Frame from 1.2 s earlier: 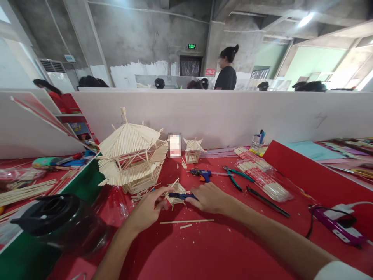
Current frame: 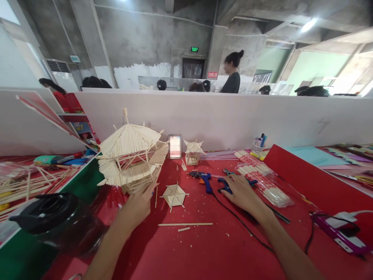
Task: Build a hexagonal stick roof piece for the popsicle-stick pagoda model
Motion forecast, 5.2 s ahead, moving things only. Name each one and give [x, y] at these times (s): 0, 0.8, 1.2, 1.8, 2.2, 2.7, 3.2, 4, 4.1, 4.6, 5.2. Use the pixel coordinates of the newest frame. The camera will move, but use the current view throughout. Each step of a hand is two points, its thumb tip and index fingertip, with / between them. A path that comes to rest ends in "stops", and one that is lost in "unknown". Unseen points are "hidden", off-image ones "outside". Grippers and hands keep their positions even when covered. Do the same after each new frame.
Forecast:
left hand: [148, 196]/[158, 184] [180, 206]/[182, 201] [174, 201]/[177, 203] [175, 202]/[180, 205] [173, 199]/[176, 196] [172, 198]/[172, 197] [167, 198]/[173, 195] [170, 201]/[173, 200] [171, 201]/[173, 201] [172, 204]/[172, 200] [165, 202]/[173, 200]
right hand: [223, 188]/[222, 180] [181, 205]/[178, 208] [186, 200]/[183, 202] [184, 203]/[182, 204] [183, 202]/[181, 203] [182, 201]/[179, 203] [185, 203]/[183, 204] [182, 205]/[181, 208] stops

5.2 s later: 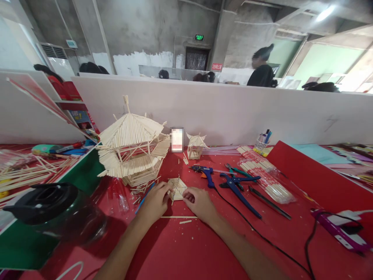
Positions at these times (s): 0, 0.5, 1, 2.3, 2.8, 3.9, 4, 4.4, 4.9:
left hand: [166, 195]/[174, 193] [166, 197]/[174, 194] [167, 197]/[174, 195] [173, 199]/[174, 194] [171, 196]/[174, 194] [178, 196]/[182, 199] [174, 195]/[180, 199] [167, 191]/[172, 193] [167, 190]/[171, 192]
right hand: [186, 199]/[182, 199] [186, 201]/[182, 202] [186, 200]/[182, 201] [187, 198]/[183, 196] [186, 200]/[181, 199] [184, 195]/[181, 197] [183, 195]/[180, 197] [199, 181]/[197, 177] [205, 181]/[204, 180]

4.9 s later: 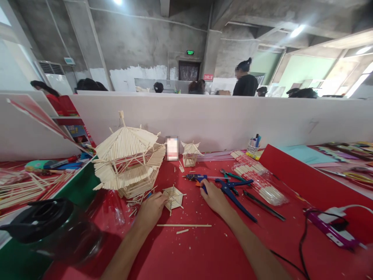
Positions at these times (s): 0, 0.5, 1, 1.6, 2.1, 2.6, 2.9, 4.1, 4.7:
blue hot glue gun: [200, 179] [200, 171] [199, 175] [198, 195] [193, 202] [192, 203] [193, 203] [201, 198] [201, 197]
right hand: [202, 189]/[201, 187] [201, 183]/[206, 177] [199, 190]/[199, 184] [193, 198]/[191, 199] [189, 207]/[188, 209] [188, 208]/[188, 210] [188, 208]/[187, 210] [197, 203]/[196, 205] [197, 202]/[196, 204]

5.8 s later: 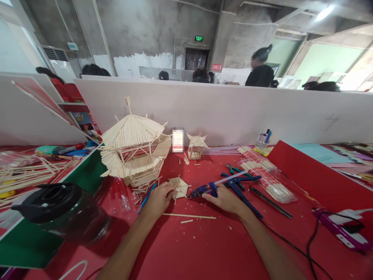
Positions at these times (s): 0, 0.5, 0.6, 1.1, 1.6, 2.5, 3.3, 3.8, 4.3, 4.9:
blue hot glue gun: [207, 189] [207, 189] [207, 188] [207, 191] [215, 171] hidden [201, 172] stops
right hand: [202, 193]/[201, 195] [202, 193]/[200, 196] [202, 194]/[201, 197] [203, 193]/[206, 199] [210, 185]/[207, 181] unknown

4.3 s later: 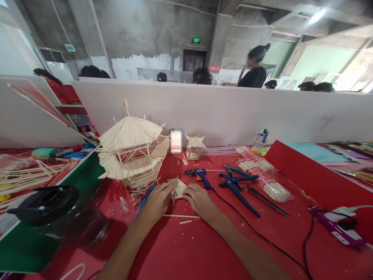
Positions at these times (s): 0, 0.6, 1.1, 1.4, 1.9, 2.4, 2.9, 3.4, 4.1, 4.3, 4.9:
right hand: [184, 195]/[182, 198] [183, 197]/[182, 199] [183, 197]/[183, 200] [188, 195]/[186, 196] [189, 196]/[186, 196] [191, 194]/[186, 195] [190, 195]/[190, 198] [193, 207]/[197, 205] [198, 190]/[195, 195] [198, 193]/[195, 196] [198, 196]/[197, 193]

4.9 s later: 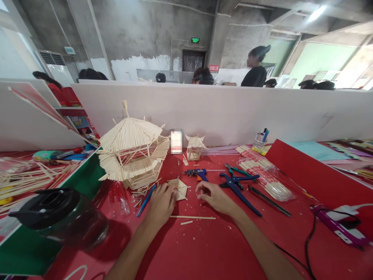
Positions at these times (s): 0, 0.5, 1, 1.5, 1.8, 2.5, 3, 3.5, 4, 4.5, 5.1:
left hand: [174, 191]/[177, 189] [170, 190]/[172, 187] [174, 195]/[174, 187] [173, 195]/[175, 185] [167, 194]/[175, 188] [167, 196]/[175, 191] [167, 195]/[175, 192] [172, 191]/[172, 185] stops
right hand: [199, 196]/[197, 194] [201, 192]/[201, 195] [196, 197]/[191, 197] [192, 199]/[187, 199] [184, 199]/[182, 199] [180, 201]/[178, 202] [179, 202]/[176, 203] [195, 195]/[193, 196] [189, 197]/[190, 198] [202, 190]/[198, 190] [209, 188]/[206, 188]

